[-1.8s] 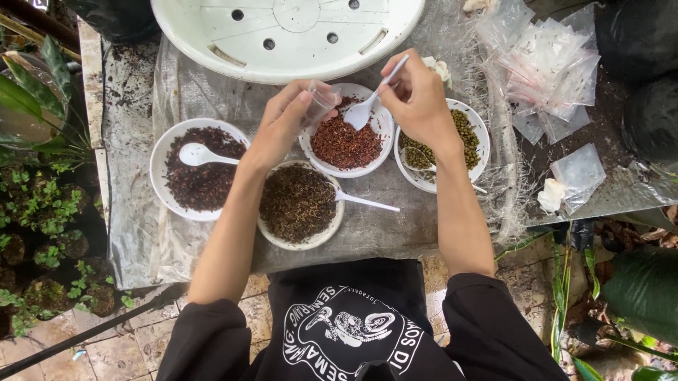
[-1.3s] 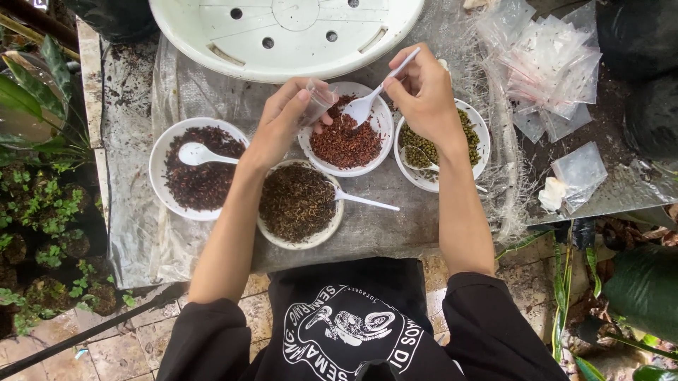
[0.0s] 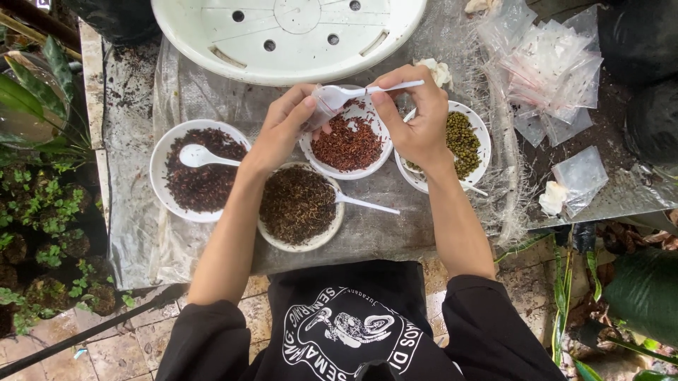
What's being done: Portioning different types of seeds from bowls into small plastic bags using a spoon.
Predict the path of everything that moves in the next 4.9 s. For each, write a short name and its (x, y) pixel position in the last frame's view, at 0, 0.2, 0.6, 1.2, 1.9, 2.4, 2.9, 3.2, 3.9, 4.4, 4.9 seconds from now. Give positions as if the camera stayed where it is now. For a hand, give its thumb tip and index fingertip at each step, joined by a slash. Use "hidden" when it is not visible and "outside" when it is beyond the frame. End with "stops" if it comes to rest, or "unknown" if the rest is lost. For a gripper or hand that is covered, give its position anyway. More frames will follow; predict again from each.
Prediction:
white plastic spoon: (366, 92) (384, 80) (395, 82) (371, 102) (408, 67) (383, 87) (379, 86) (396, 77) (388, 102) (386, 111) (385, 119)
small clear zip bag: (322, 109) (319, 109) (320, 107) (319, 107) (333, 111) (328, 111) (327, 109) (334, 100) (333, 100) (400, 161) (369, 146)
left hand: (315, 100)/(331, 101) (313, 98)/(330, 99) (311, 96)/(331, 97) (311, 96)/(332, 96) (327, 111)/(338, 103) (335, 113)/(340, 104) (338, 113)/(339, 98) (346, 107)/(344, 89) (337, 105)/(338, 89) (374, 161)/(414, 141) (341, 141)/(393, 127)
right hand: (377, 91)/(384, 84) (403, 76)/(406, 68) (408, 75)/(408, 66) (379, 96)/(379, 88) (421, 61)/(431, 53) (388, 80)/(399, 75) (388, 79)/(397, 76) (408, 70)/(417, 64) (397, 100)/(399, 91) (397, 96)/(338, 77) (350, 140)/(318, 136)

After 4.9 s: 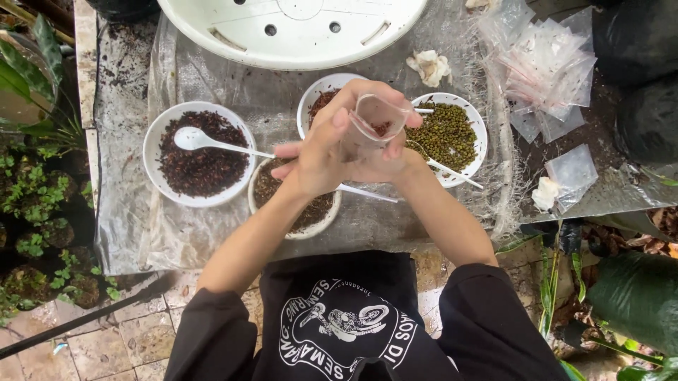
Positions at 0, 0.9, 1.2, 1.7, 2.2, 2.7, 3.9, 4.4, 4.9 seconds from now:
white plastic spoon: (413, 110) (413, 110) (413, 110) (383, 84) (376, 72) (393, 63) (400, 53) (394, 37) (384, 49)
small clear zip bag: (375, 125) (307, 72) (317, 65) (301, 68) (318, 64) (322, 70) (329, 82) stops
left hand: (348, 117)/(398, 107) (287, 54)/(327, 42) (294, 58)/(317, 45) (285, 56)/(310, 41) (306, 64)/(322, 49) (309, 71)/(330, 57) (320, 78)/(339, 71) (326, 82)/(340, 81) (327, 80)/(344, 78)
right hand: (354, 123)/(320, 119) (402, 101)/(408, 80) (401, 118)/(403, 98) (400, 86)/(399, 74) (379, 73)/(379, 65) (402, 58)/(410, 46) (417, 46)/(426, 39) (398, 55)/(416, 45) (383, 73)/(399, 70)

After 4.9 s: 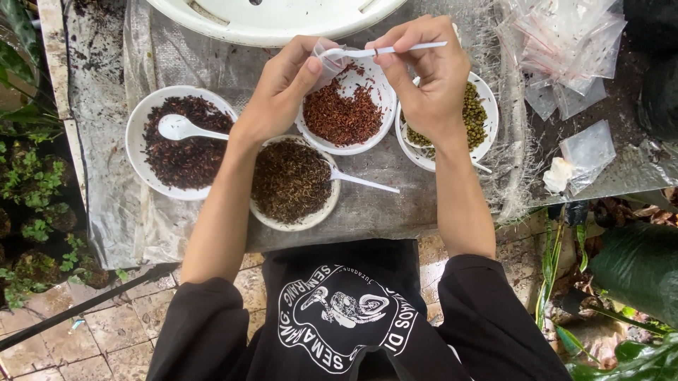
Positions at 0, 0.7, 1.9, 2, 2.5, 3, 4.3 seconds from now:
white plastic spoon: (376, 52) (402, 31) (380, 50) (374, 55) (384, 59) (392, 31) (381, 65)
left hand: (319, 61)/(339, 56) (313, 58)/(331, 54) (306, 51)/(326, 45) (306, 50)/(326, 44) (305, 49)/(326, 42) (311, 56)/(328, 59) (310, 53)/(332, 54)
right hand: (383, 50)/(401, 47) (416, 26)/(433, 17) (387, 42)/(391, 38) (381, 48)/(383, 43) (402, 39)/(402, 35) (411, 26)/(414, 22) (391, 51)/(391, 46)

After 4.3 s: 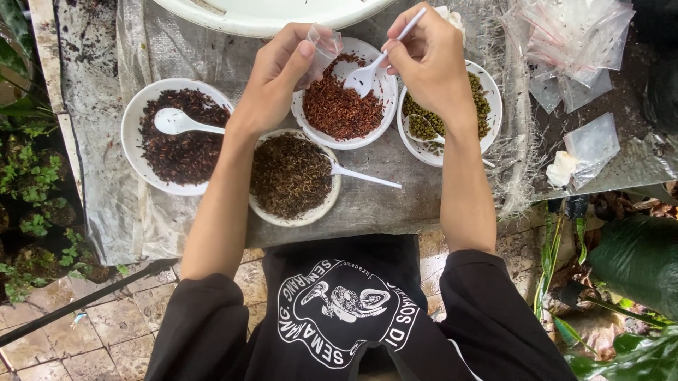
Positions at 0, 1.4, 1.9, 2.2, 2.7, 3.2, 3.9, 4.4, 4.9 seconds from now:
white plastic spoon: (382, 56) (417, 13) (383, 45) (377, 53) (421, 13) (420, 7) (378, 82) (378, 82) hidden
small clear zip bag: (322, 53) (319, 54) (316, 51) (316, 50) (318, 53) (315, 49) (300, 55) (317, 57) (332, 65)
left hand: (310, 44)/(332, 45) (307, 46)/(330, 45) (305, 43)/(328, 39) (305, 42)/(327, 38) (306, 46)/(328, 43) (302, 40)/(328, 37) (263, 21)/(322, 10) (287, 38)/(342, 24) (304, 47)/(341, 23)
right hand: (393, 42)/(393, 36) (445, 1)/outside (395, 30)/(397, 27) (387, 39)/(389, 35) (444, 1)/outside outside (381, 40)/(385, 31) (337, 75)/(333, 73) (359, 51)/(356, 46)

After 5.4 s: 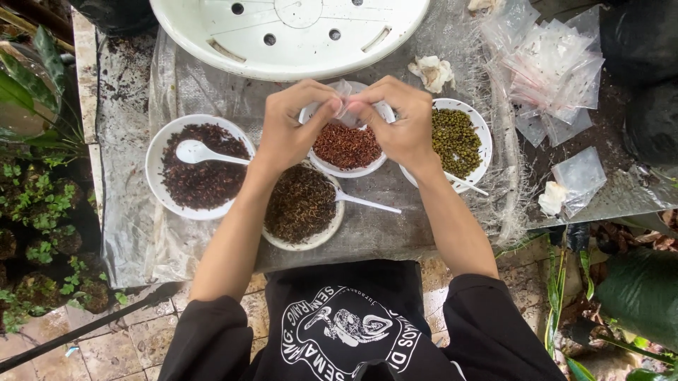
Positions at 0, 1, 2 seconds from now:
left hand: (335, 100)/(341, 102) (347, 113)/(355, 115) (333, 109)/(342, 105)
right hand: (357, 99)/(354, 104) (347, 109)/(350, 108) (362, 96)/(359, 89)

